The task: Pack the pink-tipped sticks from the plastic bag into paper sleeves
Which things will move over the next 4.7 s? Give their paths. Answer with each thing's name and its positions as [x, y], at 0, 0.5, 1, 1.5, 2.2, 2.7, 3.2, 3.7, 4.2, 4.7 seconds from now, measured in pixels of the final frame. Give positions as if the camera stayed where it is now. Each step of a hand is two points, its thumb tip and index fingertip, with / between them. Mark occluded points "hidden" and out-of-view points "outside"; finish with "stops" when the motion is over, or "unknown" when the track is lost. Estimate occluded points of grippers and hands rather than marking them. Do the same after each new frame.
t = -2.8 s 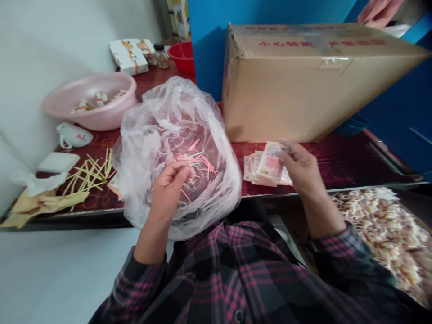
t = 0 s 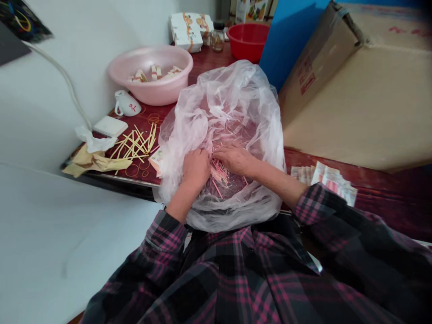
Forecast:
bunch of pink-tipped sticks: hidden hidden hidden hidden hidden hidden hidden [238, 154] [244, 150] [248, 149]
left hand: [207, 158]/[207, 160] [199, 153]/[203, 154] [201, 153]/[200, 149] [200, 151]/[202, 145] [191, 143]/[194, 136] [200, 157]/[214, 154] [206, 178]/[208, 180] [205, 168]/[204, 171] [235, 155]/[236, 156] [239, 160]/[244, 156]
right hand: [221, 159]/[214, 163] [220, 163]/[207, 163] [217, 156]/[206, 157] [226, 163]/[215, 167] [225, 169]/[211, 166] [235, 151]/[225, 145] [243, 167]/[245, 159] [245, 161]/[244, 159] [243, 150]/[241, 155] [237, 147]/[234, 153]

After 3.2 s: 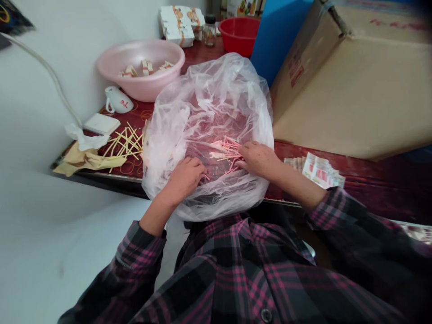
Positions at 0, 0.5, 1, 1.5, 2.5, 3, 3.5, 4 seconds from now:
bunch of pink-tipped sticks: hidden [232, 148] [238, 143] [243, 143] [242, 138] [239, 148] [240, 147] [248, 123]
left hand: [202, 173]/[204, 176] [200, 163]/[200, 166] [230, 149]/[231, 150] [234, 154]/[239, 150] [240, 152]/[240, 152] [246, 150]/[243, 162] [249, 146]/[241, 158] [242, 133]/[242, 138]
right hand: [238, 161]/[240, 154] [239, 155]/[238, 154] [237, 144]/[236, 149] [231, 141]/[229, 148] [233, 135]/[227, 142] [242, 130]/[231, 134] [239, 153]/[227, 151] [238, 118]/[236, 127]

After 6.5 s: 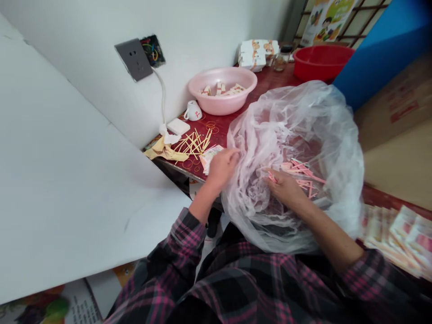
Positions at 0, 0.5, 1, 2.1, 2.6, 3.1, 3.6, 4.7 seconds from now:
bunch of pink-tipped sticks: [272, 177] [285, 176] [324, 170] [319, 180] [329, 180] [324, 183] [357, 178] [303, 184]
printed paper sleeve: hidden hidden [296, 166] [289, 185] [289, 180] [293, 182] [293, 180] [305, 182]
left hand: [235, 155]/[241, 152] [208, 151]/[212, 155] [283, 174]/[287, 177] [292, 178]/[291, 182] [276, 173]/[282, 174] [285, 175]/[289, 178] [289, 174]/[284, 176] [302, 176]/[290, 178]
right hand: [262, 177]/[256, 172] [273, 175]/[264, 174] [302, 163]/[312, 180] [298, 175]/[312, 193] [301, 178]/[300, 183] [299, 182]/[300, 188] [374, 146]/[336, 164] [336, 159]/[323, 142]

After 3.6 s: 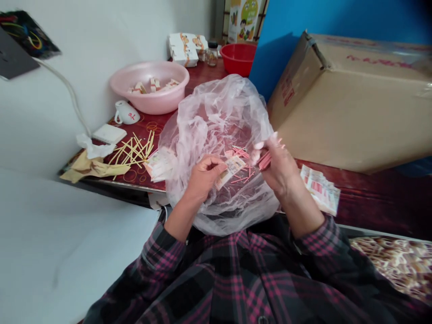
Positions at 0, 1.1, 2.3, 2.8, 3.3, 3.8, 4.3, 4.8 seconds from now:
bunch of pink-tipped sticks: [268, 157] [235, 171] hidden hidden hidden hidden hidden hidden
printed paper sleeve: [230, 169] [236, 170] hidden [313, 180] stops
left hand: [226, 165]/[224, 168] [234, 164]/[227, 169] [162, 161]/[161, 157] [152, 149]/[157, 152] [151, 142]/[153, 146] [226, 174]/[227, 175] [224, 171]/[227, 168] [225, 161]/[226, 163]
right hand: [270, 130]/[255, 148] [248, 146]/[241, 133] unknown

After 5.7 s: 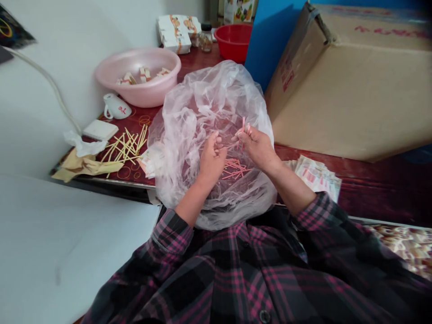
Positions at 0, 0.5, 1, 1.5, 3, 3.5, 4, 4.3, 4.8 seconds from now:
bunch of pink-tipped sticks: [246, 130] [240, 154] [255, 143] [256, 152] [244, 147] [244, 152] [247, 149] [243, 155] [242, 159]
left hand: [227, 149]/[221, 131] [248, 166]/[244, 139] [230, 164]/[233, 160] [231, 170]/[232, 174] [234, 159]/[235, 159] [230, 151]/[234, 142] [249, 166]/[238, 133] [247, 171]/[242, 138] [245, 178]/[243, 141]
right hand: [235, 132]/[234, 141] [229, 150]/[231, 152] [241, 144]/[249, 151] [242, 152]/[252, 162] [236, 146]/[235, 156] [236, 152]/[234, 162] [242, 133]/[241, 141] [234, 145]/[234, 147] [229, 152]/[229, 151]

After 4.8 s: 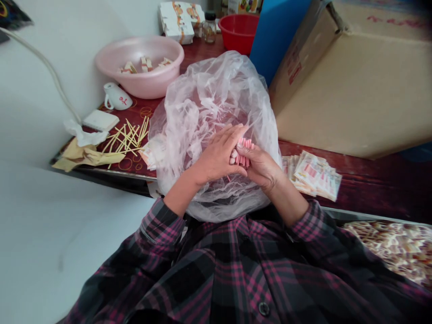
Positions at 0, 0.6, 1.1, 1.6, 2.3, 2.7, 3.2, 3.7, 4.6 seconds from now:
bunch of pink-tipped sticks: [244, 152] [249, 147] [246, 148] [255, 150] [246, 152] [247, 152] [254, 148] [258, 153] [259, 155]
printed paper sleeve: hidden hidden hidden hidden [163, 153] [163, 152] [184, 125] [226, 154] [225, 161]
left hand: [247, 171]/[246, 134] [229, 150]/[229, 155] [236, 158]/[233, 166] [225, 155]/[223, 163] [154, 148]/[157, 150] [158, 147]/[160, 151] [174, 135]/[177, 143] [226, 155]/[219, 135] [223, 160]/[220, 149]
right hand: [233, 144]/[232, 143] [242, 136]/[239, 136] [245, 132]/[244, 135] [246, 136]/[250, 137] [230, 151]/[244, 159] [231, 153]/[241, 158] [241, 141]/[247, 156] [235, 152]/[240, 158] [237, 157]/[239, 161]

